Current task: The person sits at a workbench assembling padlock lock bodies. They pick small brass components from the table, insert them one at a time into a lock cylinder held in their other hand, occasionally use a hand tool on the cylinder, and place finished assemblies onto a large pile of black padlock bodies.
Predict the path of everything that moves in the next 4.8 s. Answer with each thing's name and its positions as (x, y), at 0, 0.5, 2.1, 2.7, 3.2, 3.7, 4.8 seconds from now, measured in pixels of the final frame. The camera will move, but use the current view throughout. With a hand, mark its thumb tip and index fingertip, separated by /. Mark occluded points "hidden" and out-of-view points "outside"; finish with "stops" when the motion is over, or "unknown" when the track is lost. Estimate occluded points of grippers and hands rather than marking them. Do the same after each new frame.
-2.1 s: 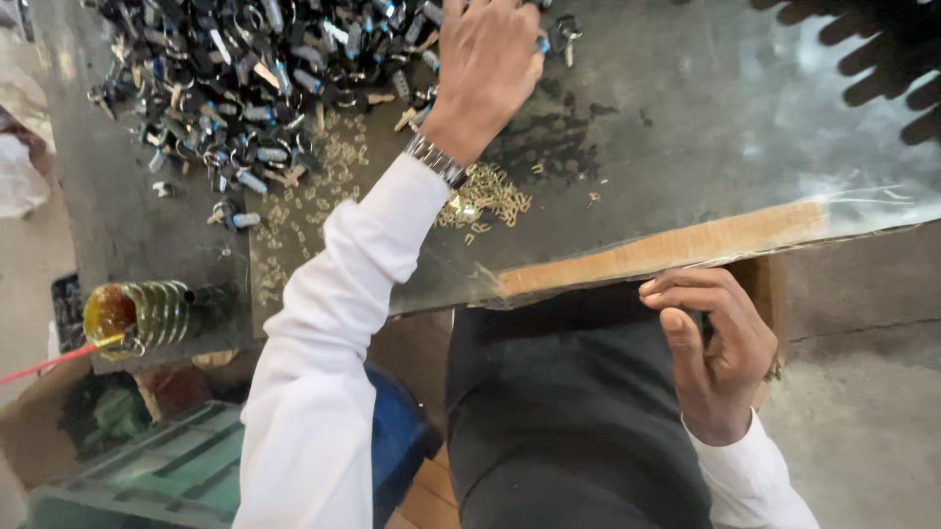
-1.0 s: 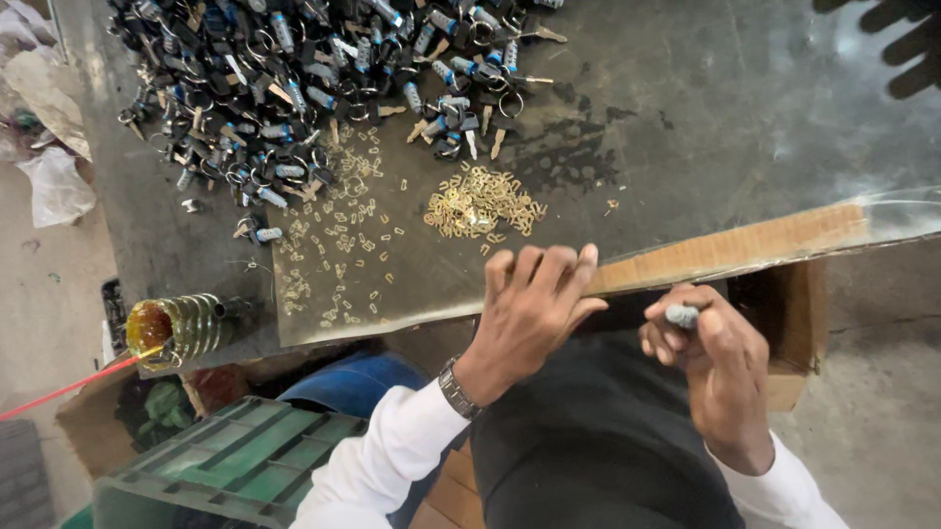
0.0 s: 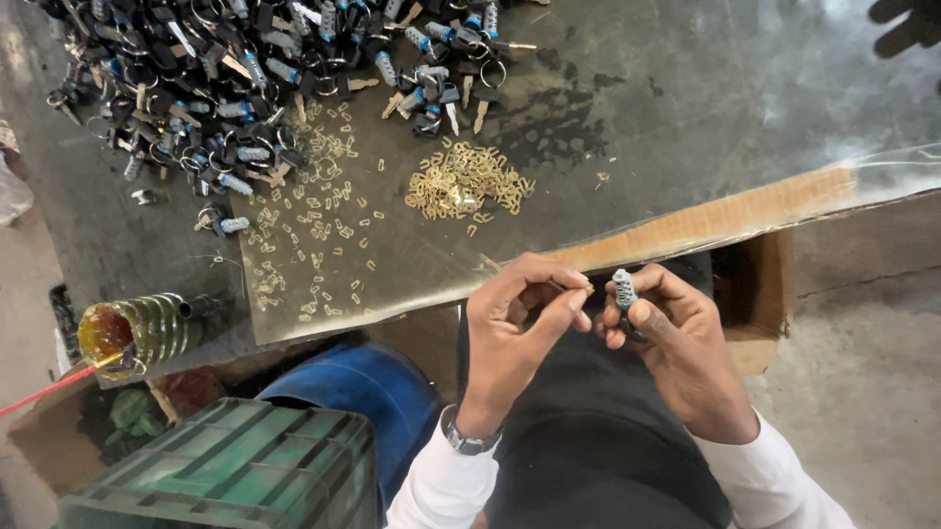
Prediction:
silver lock cylinder with keys: (623, 291) (611, 300) (516, 294) (595, 315) (628, 324) (667, 335) hidden
black tubular lock housing: hidden hidden hidden (696, 318) (671, 318) (697, 323) hidden
small brass U-shaped clip: (590, 288) (595, 294) hidden (604, 313) hidden hidden hidden
left hand: (577, 297)/(576, 281) (584, 301)/(577, 288) (517, 305)/(531, 272) (585, 325)/(599, 322) (611, 332)/(607, 318) (642, 358)/(652, 331) (506, 126)/(492, 125)

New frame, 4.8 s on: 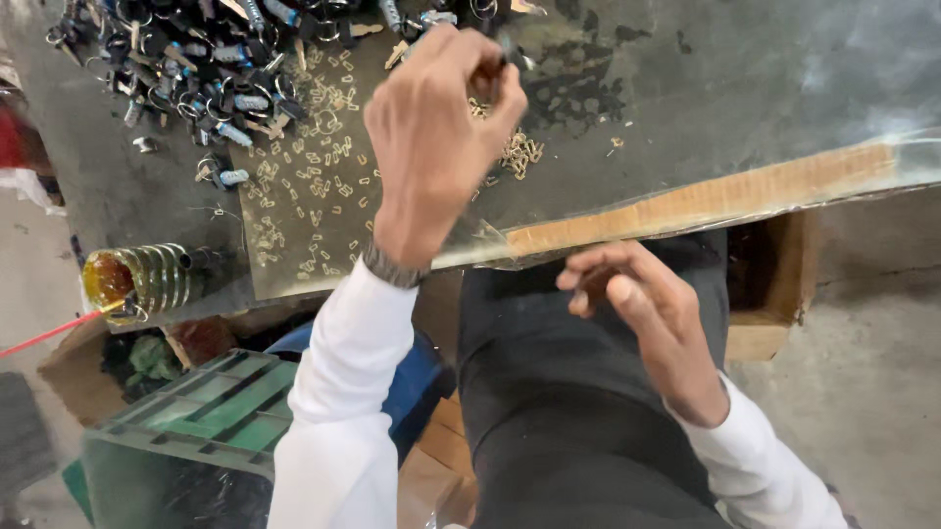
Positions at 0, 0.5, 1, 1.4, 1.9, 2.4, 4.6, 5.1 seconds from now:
silver lock cylinder with keys: (504, 59) (666, 276) (648, 295) (641, 277) (632, 279) (637, 282) (517, 259) (588, 277)
black tubular lock housing: hidden hidden hidden hidden hidden hidden outside (723, 274)
left hand: (514, 78)/(498, 76) (545, 239)/(535, 207) (566, 226)/(557, 168) (565, 263)/(561, 232) (573, 282)/(582, 261) (573, 282)/(570, 270) (516, 279)/(537, 243) (572, 295)/(592, 288)
right hand: (622, 272)/(580, 264) (635, 284)/(616, 273) (642, 312)/(616, 312) (654, 290)/(613, 279) (654, 275)/(615, 276) (653, 283)/(626, 288) (639, 0)/outside (773, 283)/(736, 255)

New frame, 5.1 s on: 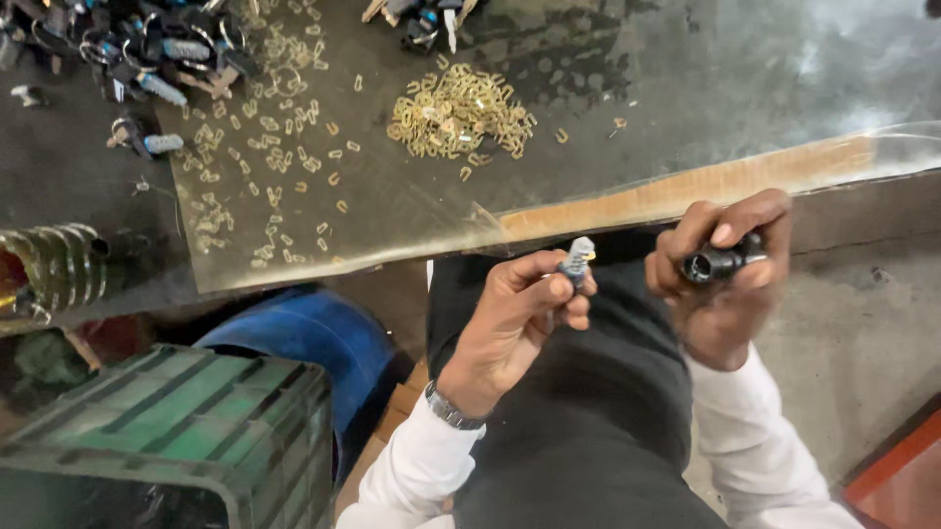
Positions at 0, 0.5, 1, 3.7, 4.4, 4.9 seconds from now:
silver lock cylinder with keys: (576, 262) (621, 288) (635, 300) hidden hidden hidden
black tubular lock housing: (720, 260) (670, 284) (685, 293) hidden hidden hidden
left hand: (561, 281)/(579, 272) (601, 299)/(601, 284) (608, 310)/(613, 293) (556, 274)/(551, 264) (582, 293)/(581, 281) (594, 315)/(591, 300)
right hand: (777, 270)/(728, 241) (701, 259)/(685, 260) (671, 265)/(673, 280) unknown

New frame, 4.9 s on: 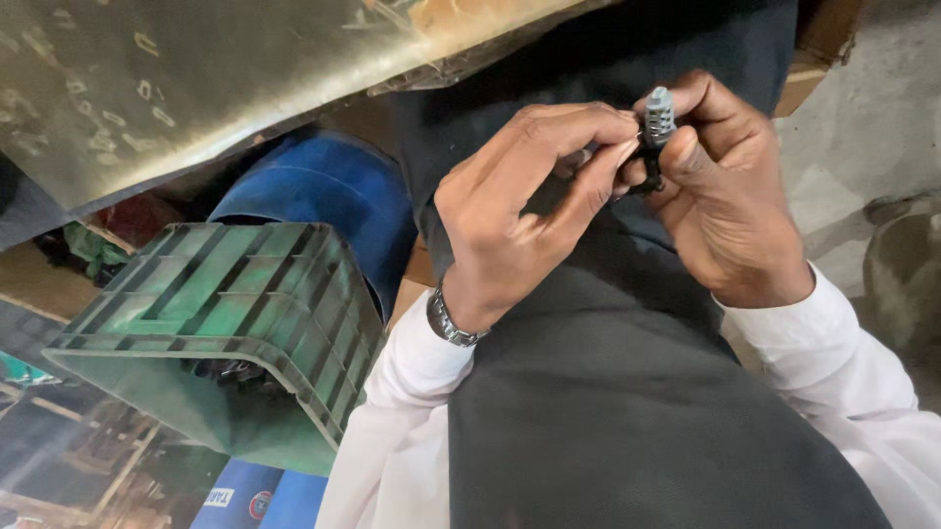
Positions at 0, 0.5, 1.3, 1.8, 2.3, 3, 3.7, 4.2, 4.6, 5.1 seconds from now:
silver lock cylinder with keys: (657, 126) (656, 123) (555, 214) (557, 197) (566, 156) (623, 145) (682, 138) hidden hidden hidden
black tubular lock housing: hidden hidden hidden hidden hidden (790, 136) (772, 120) outside hidden hidden
left hand: (628, 140)/(620, 116) (637, 126)/(625, 107) (610, 240)/(605, 189) (579, 217)/(580, 172) (597, 187)/(605, 140) (604, 164)/(628, 149) (650, 158)/(643, 140) (750, 134)/(791, 16) unknown
right hand: (686, 136)/(662, 134) (679, 142)/(668, 134) (730, 176)/(809, 34) unknown

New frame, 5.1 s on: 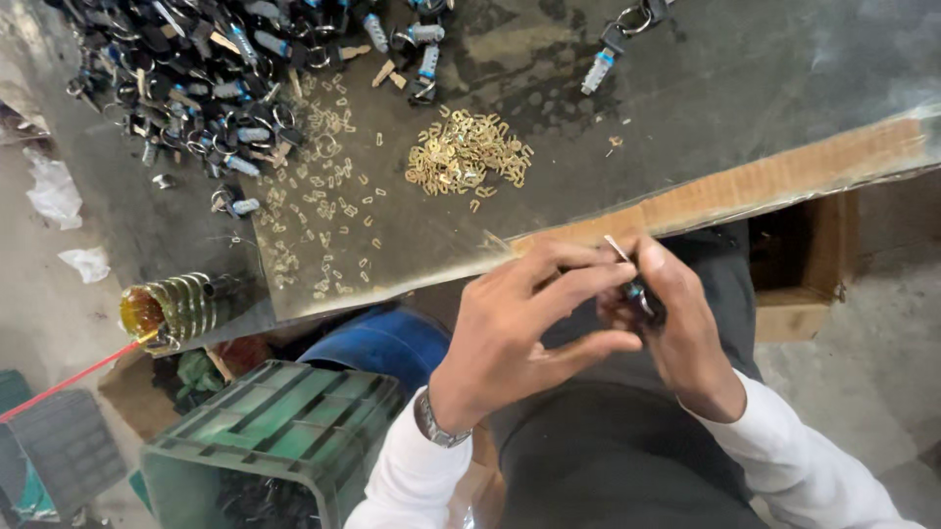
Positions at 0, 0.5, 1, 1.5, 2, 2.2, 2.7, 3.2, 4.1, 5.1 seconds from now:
silver lock cylinder with keys: (637, 291) (666, 302) (685, 281) (670, 305) (665, 272) (652, 271) (642, 285) (634, 281) (630, 284) (580, 351)
left hand: (619, 324)/(611, 263) (604, 198)/(600, 147) (529, 173)/(535, 132) (510, 195)/(522, 149) (568, 263)/(539, 216) (540, 265)/(524, 241) (581, 295)/(585, 278) (593, 287)/(590, 270) (599, 287)/(592, 274) (594, 368)/(593, 343)
right hand: (660, 251)/(610, 259) (639, 307)/(663, 284) (683, 293)/(676, 257) (670, 307)/(649, 278) (675, 285)/(652, 262) (657, 283)/(648, 260) (636, 305)/(657, 279) (652, 285)/(647, 276) (645, 294)/(642, 287) unknown

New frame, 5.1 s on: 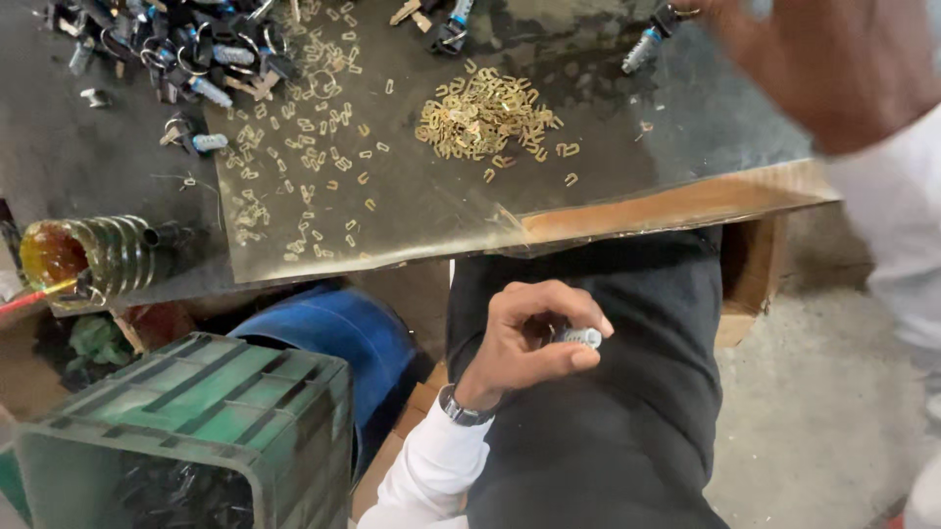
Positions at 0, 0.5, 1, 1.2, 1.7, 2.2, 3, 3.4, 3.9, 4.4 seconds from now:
silver lock cylinder with keys: (576, 338) (594, 334) (563, 260) (572, 272) (620, 312) (637, 309) hidden hidden hidden hidden
silver lock cylinder with keys: (644, 49) (644, 49) (644, 49) (644, 49) (644, 49) (644, 49) (644, 49) (664, 32) (635, 322) (634, 283)
black tubular lock housing: hidden hidden (784, 40) (770, 232) (687, 299) (682, 314) (736, 274) hidden hidden hidden
left hand: (590, 356)/(589, 331) (611, 353)/(615, 326) (531, 270)/(580, 241) (554, 282)/(589, 254) (598, 317)/(607, 311) (617, 311)/(609, 296) (609, 232)/(612, 206) (645, 75)/(673, 31) (605, 281)/(582, 248) (571, 254)/(568, 241)

